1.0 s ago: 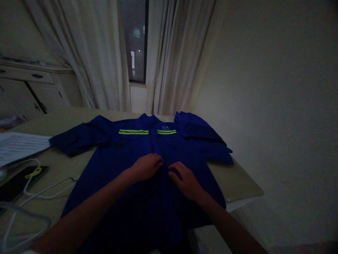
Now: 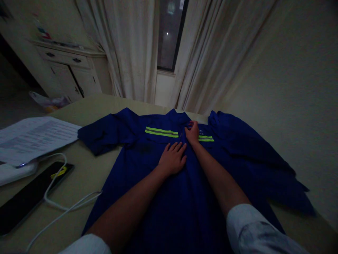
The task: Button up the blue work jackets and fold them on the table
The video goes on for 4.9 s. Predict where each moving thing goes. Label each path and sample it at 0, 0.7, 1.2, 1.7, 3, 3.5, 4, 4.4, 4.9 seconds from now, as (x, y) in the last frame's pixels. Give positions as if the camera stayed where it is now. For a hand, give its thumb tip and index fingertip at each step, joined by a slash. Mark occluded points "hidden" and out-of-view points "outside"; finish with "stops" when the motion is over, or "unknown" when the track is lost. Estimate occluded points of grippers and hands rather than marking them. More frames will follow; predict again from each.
blue work jacket with yellow stripes: (177, 173) (176, 159) (181, 165) (186, 177) (189, 180) (188, 178) (190, 183) (190, 184) (187, 182)
left hand: (187, 157)/(187, 146) (180, 137)/(181, 135) (176, 193)/(177, 173) (185, 253)/(186, 236) (189, 247)/(192, 243) (190, 244)/(192, 245) outside outside outside
right hand: (187, 128)/(189, 122) (180, 171)/(184, 154) (189, 197)/(185, 182) outside/(193, 237) (202, 247)/(198, 241) (200, 248)/(199, 243) (205, 253)/(199, 250) (201, 250)/outside outside

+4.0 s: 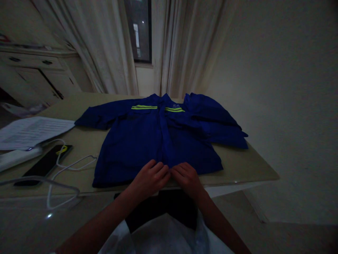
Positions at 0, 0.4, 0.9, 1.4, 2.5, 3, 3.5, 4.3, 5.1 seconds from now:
blue work jacket with yellow stripes: (161, 139) (160, 139) (158, 138) (158, 138) (157, 143) (161, 148) (160, 144) (161, 141) (157, 150)
left hand: (165, 173)/(165, 177) (163, 176)/(166, 177) (159, 176)/(163, 174) (152, 178)/(159, 176) (161, 190)/(168, 188) unknown
right hand: (171, 173)/(170, 175) (170, 173)/(172, 177) (165, 176)/(165, 177) (165, 174)/(164, 176) (163, 151)/(167, 152) (162, 120)/(164, 122) (160, 102)/(161, 104) (166, 100)/(166, 97) (145, 121)/(145, 113)

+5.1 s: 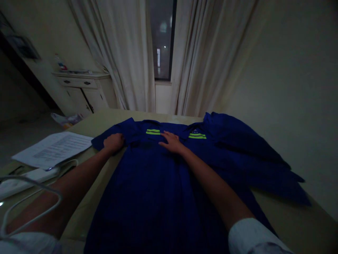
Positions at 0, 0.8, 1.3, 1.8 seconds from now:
blue work jacket with yellow stripes: (172, 180) (170, 181) (172, 184) (180, 186)
left hand: (126, 137)/(122, 138) (148, 139)/(142, 134) (150, 137)/(146, 129) (161, 138)/(159, 133)

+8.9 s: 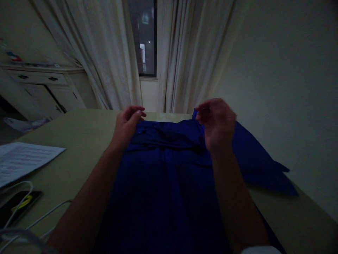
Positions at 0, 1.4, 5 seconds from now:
blue work jacket with yellow stripes: (169, 180) (167, 176) outside
right hand: (213, 106)/(199, 112) (192, 133)/(198, 129) outside/(278, 227)

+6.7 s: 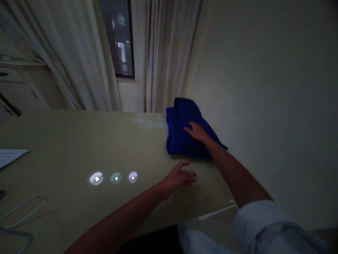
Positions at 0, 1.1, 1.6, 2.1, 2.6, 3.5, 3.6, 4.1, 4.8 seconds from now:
blue work jacket with yellow stripes: (190, 126) (189, 123) (128, 128) (91, 128) (86, 118) stops
folded blue work clothes: (182, 145) (185, 134) (129, 144) (82, 143) (82, 136) (87, 131) stops
left hand: (193, 166)/(189, 163) (196, 138)/(184, 137) (88, 104)/(77, 106) (117, 142)/(123, 132) (122, 140)/(121, 126) (130, 133)/(130, 130) (126, 130)/(126, 130) (129, 135)/(121, 123) (115, 129)/(105, 121)
right hand: (187, 125)/(192, 122) (204, 140)/(208, 142) (129, 160)/(129, 148) (147, 138)/(148, 134) (144, 145)/(146, 139) (147, 142)/(147, 139) stops

